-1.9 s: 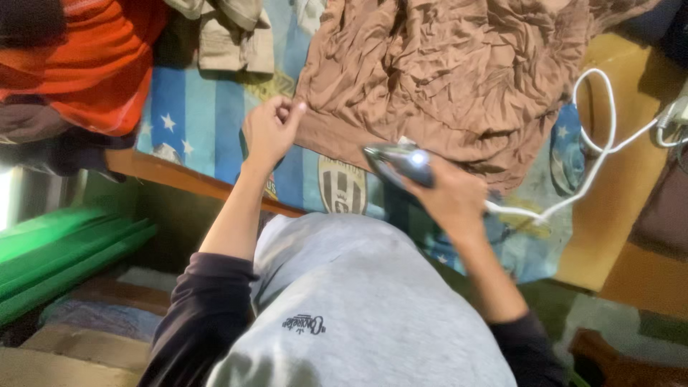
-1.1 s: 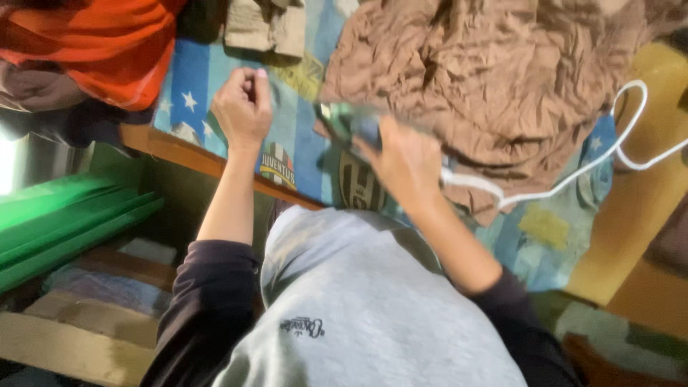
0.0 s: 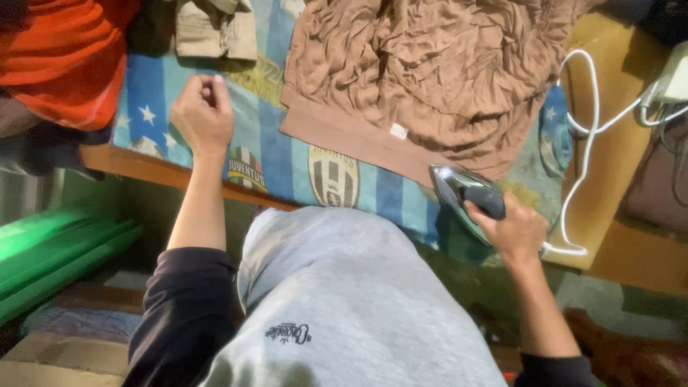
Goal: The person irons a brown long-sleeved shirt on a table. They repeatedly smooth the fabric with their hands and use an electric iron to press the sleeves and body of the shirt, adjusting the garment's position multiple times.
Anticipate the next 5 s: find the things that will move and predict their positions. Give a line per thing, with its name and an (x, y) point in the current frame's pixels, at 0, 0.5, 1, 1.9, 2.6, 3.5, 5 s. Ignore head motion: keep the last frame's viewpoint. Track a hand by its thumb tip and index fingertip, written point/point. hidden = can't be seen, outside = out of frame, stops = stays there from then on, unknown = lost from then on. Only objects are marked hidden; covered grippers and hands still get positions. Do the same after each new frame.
electric iron with white cord: (475, 200) (367, 132) (508, 198) (564, 200) (614, 225) stops
brown long-sleeved shirt: (419, 75) (419, 75) (419, 75) (438, 58) (456, 39) (403, 138) outside
left hand: (216, 77)/(217, 88) (222, 76)/(221, 81) (237, 72)/(233, 80) (308, 105)/(300, 63) (427, 160)/(442, 122) (347, 245)/(407, 203) outside
right hand: (465, 204)/(499, 204) (351, 144)/(377, 137) (485, 194)/(518, 200) (544, 190)/(579, 198) (506, 178)/(502, 172) (626, 136)/(672, 110) unknown

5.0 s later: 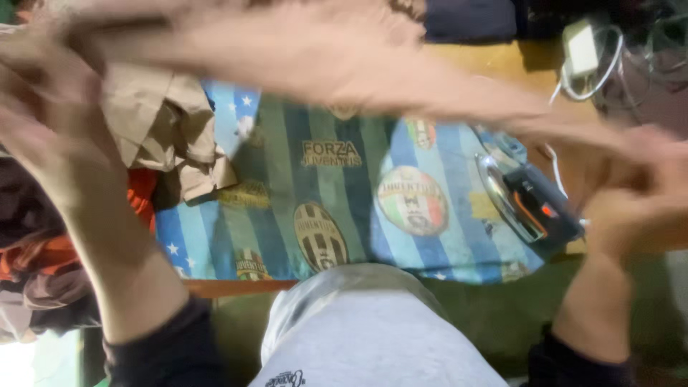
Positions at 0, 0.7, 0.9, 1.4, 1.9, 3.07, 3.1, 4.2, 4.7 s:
electric iron with white cord: (529, 204) (529, 204) (529, 204) (529, 204) (529, 204) (529, 204) (529, 204) (393, 235) (327, 210)
brown long-sleeved shirt: (312, 54) (289, 152) (295, 151) (299, 140) (291, 160) (284, 162) (283, 162) (275, 173) (264, 177)
left hand: (114, 92)/(93, 81) (244, 225)/(241, 228) (248, 214)/(250, 215) (218, 183)/(223, 179) (227, 208)/(227, 208) (236, 211)/(225, 203) (237, 211)/(225, 203) (178, 208)/(182, 200) (172, 208)/(181, 203)

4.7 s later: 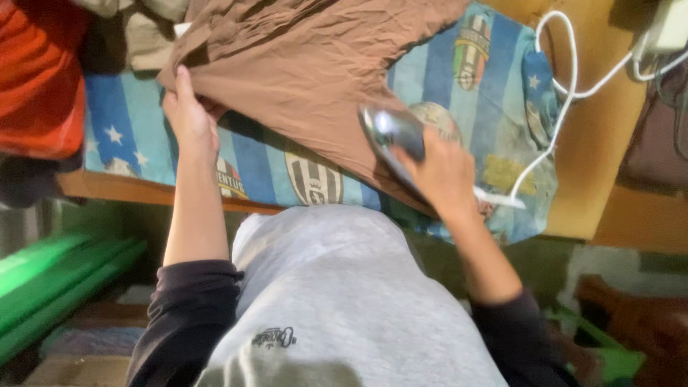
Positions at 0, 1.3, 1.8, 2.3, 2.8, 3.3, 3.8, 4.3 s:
electric iron with white cord: (400, 142) (337, 142) (462, 203) (442, 178) (539, 155) (556, 171) stops
brown long-sleeved shirt: (306, 65) (312, 67) (319, 85) (325, 85) (330, 77) (254, 67) (261, 159) (286, 121)
left hand: (179, 69)/(188, 63) (186, 67)/(201, 73) (239, 90)/(237, 103) (253, 88)/(251, 84) (263, 81)/(272, 83) (161, 88)/(193, 69) (138, 103)/(168, 121) (317, 47)/(296, 5)
right hand: (393, 149)/(425, 143) (335, 145)/(362, 133) (456, 208)/(482, 201) (440, 184)/(471, 180) (496, 161)/(536, 148) (456, 202)/(452, 179) (554, 226)/(550, 221) (540, 192)/(552, 191)

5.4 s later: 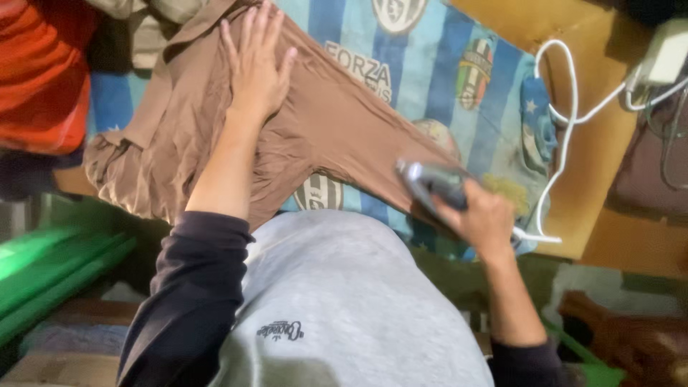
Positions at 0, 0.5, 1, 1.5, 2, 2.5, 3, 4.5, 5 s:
electric iron with white cord: (443, 191) (359, 139) (317, 126) (528, 204) (593, 258) stops
brown long-sleeved shirt: (263, 129) (263, 129) (263, 129) (263, 129) (272, 131) (287, 141) (346, 184) (333, 172) (196, 139)
left hand: (292, 49)/(278, 10) (281, 48)/(273, 13) (271, 42)/(264, 7) (274, 44)/(268, 13) (194, 101)/(164, 77) (200, 126)/(190, 111) (414, 290)/(444, 141) (18, 225)/outside outside
right hand: (433, 198)/(463, 194) (355, 145)/(384, 141) (322, 130)/(349, 124) (510, 184)/(543, 192) (457, 178)/(470, 166) (538, 113)/(555, 91) (324, 237)/(324, 213) (601, 122)/(627, 139) (364, 199)/(359, 198)

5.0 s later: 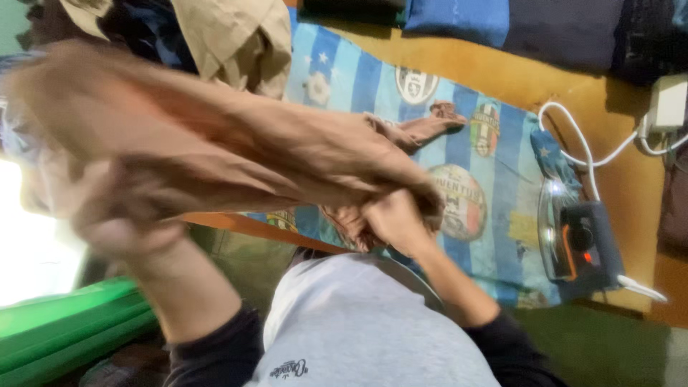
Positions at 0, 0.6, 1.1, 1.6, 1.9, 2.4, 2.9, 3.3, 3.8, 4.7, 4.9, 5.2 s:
electric iron with white cord: (581, 244) (581, 244) (581, 244) (581, 244) (581, 244) (581, 244) (581, 244) (581, 244) (533, 239) (404, 203) (403, 220) (378, 175)
brown long-sleeved shirt: (253, 151) (273, 181) (306, 157) (299, 162) (303, 168) (302, 167) (295, 170) (291, 170) (292, 173) (285, 171) (289, 173) (284, 175)
left hand: (148, 174)/(109, 114) (174, 104)/(143, 57) (292, 38)/(287, 17) (353, 174)/(355, 178) (355, 197)/(365, 203) (346, 186)/(349, 190) (352, 195)/(353, 193) (351, 194)/(347, 198) (357, 199)/(350, 195) (335, 191)/(331, 196) (333, 197)/(330, 202) (331, 194)/(329, 202)
right hand: (367, 206)/(364, 208) (526, 266)/(533, 251) (496, 249)/(494, 247) (490, 252)/(492, 260) (494, 251)/(492, 256) (517, 250)/(512, 250) (501, 255)/(511, 243) (465, 286)/(466, 280) (536, 225)/(561, 234) (412, 219)/(437, 218) (408, 240)/(434, 241) (387, 198)/(412, 193)

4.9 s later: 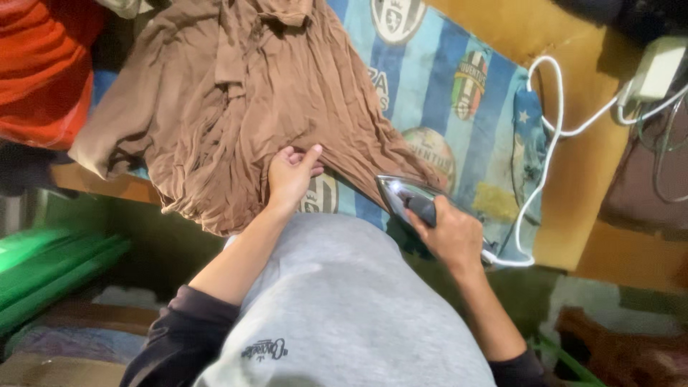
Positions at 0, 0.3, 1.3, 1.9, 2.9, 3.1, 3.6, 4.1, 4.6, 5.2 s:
electric iron with white cord: (417, 207) (392, 148) (353, 164) (322, 83) (297, 112) (305, 85) (451, 200) (508, 169) (651, 193) (651, 193)
brown long-sleeved shirt: (258, 108) (252, 111) (243, 107) (243, 107) (243, 107) (243, 107) (243, 107) (243, 107) (288, 104) (309, 121)
left hand: (317, 145)/(312, 149) (315, 142)/(311, 150) (325, 62)/(327, 49) (282, 47)/(269, 12) (281, 46)/(273, 13) (279, 42)/(270, 9) (293, 51)/(276, 14) (374, 117)/(366, 70) (303, 37)/(328, 4) outside
right hand: (406, 208)/(435, 209) (387, 156)/(417, 151) (362, 177)/(391, 172) (344, 91)/(373, 83) (330, 145)/(354, 138) (324, 120)/(349, 115) (438, 217)/(462, 200) (467, 166)/(497, 168) (455, 162)/(462, 147) (573, 17)/(575, 3)

